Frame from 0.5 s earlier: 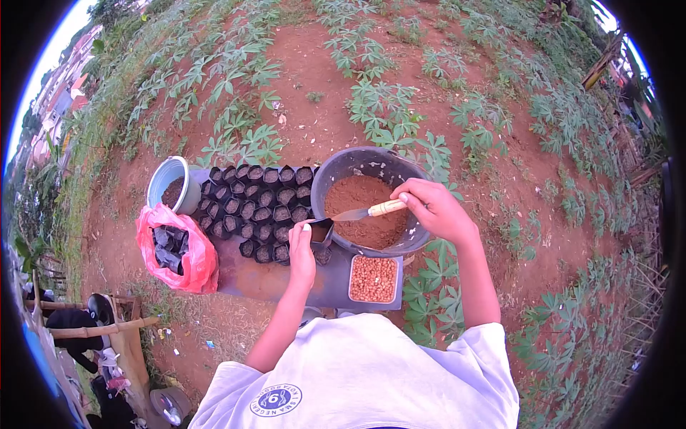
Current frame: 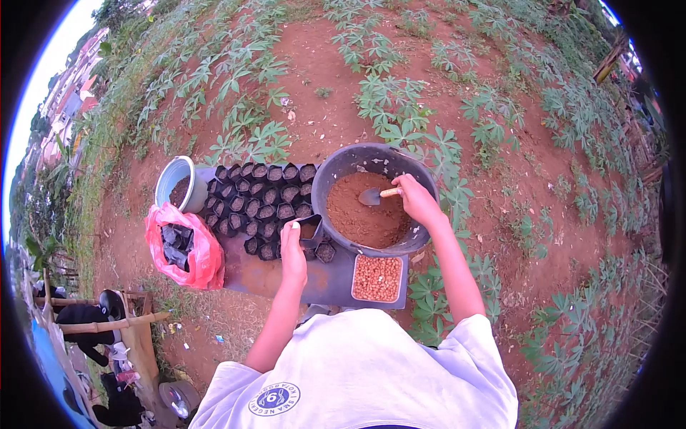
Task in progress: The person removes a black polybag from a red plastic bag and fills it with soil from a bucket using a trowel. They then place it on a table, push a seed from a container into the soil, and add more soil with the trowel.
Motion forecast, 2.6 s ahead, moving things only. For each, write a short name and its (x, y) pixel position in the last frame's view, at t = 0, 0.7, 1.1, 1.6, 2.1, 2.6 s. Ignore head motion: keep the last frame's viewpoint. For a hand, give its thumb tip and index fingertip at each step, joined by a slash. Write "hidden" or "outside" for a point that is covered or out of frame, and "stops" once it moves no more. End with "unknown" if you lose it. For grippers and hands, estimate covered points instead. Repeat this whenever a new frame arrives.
small trowel with wooden handle: (382, 194) (374, 198) (372, 197) (370, 197) (373, 197) (352, 204)
open black polybag: (308, 231) (315, 233) (308, 236) (304, 231) (292, 224) (296, 218)
left hand: (292, 225)/(303, 221) (299, 230)/(307, 223) (293, 231)/(301, 224) (288, 226)/(298, 221) (275, 219)/(286, 215) (282, 211)/(292, 207)
right hand: (401, 189)/(398, 185) (398, 199)/(392, 194) (396, 197)/(391, 192) (395, 196)/(389, 192) (398, 198)/(395, 195) (393, 209)/(382, 202)

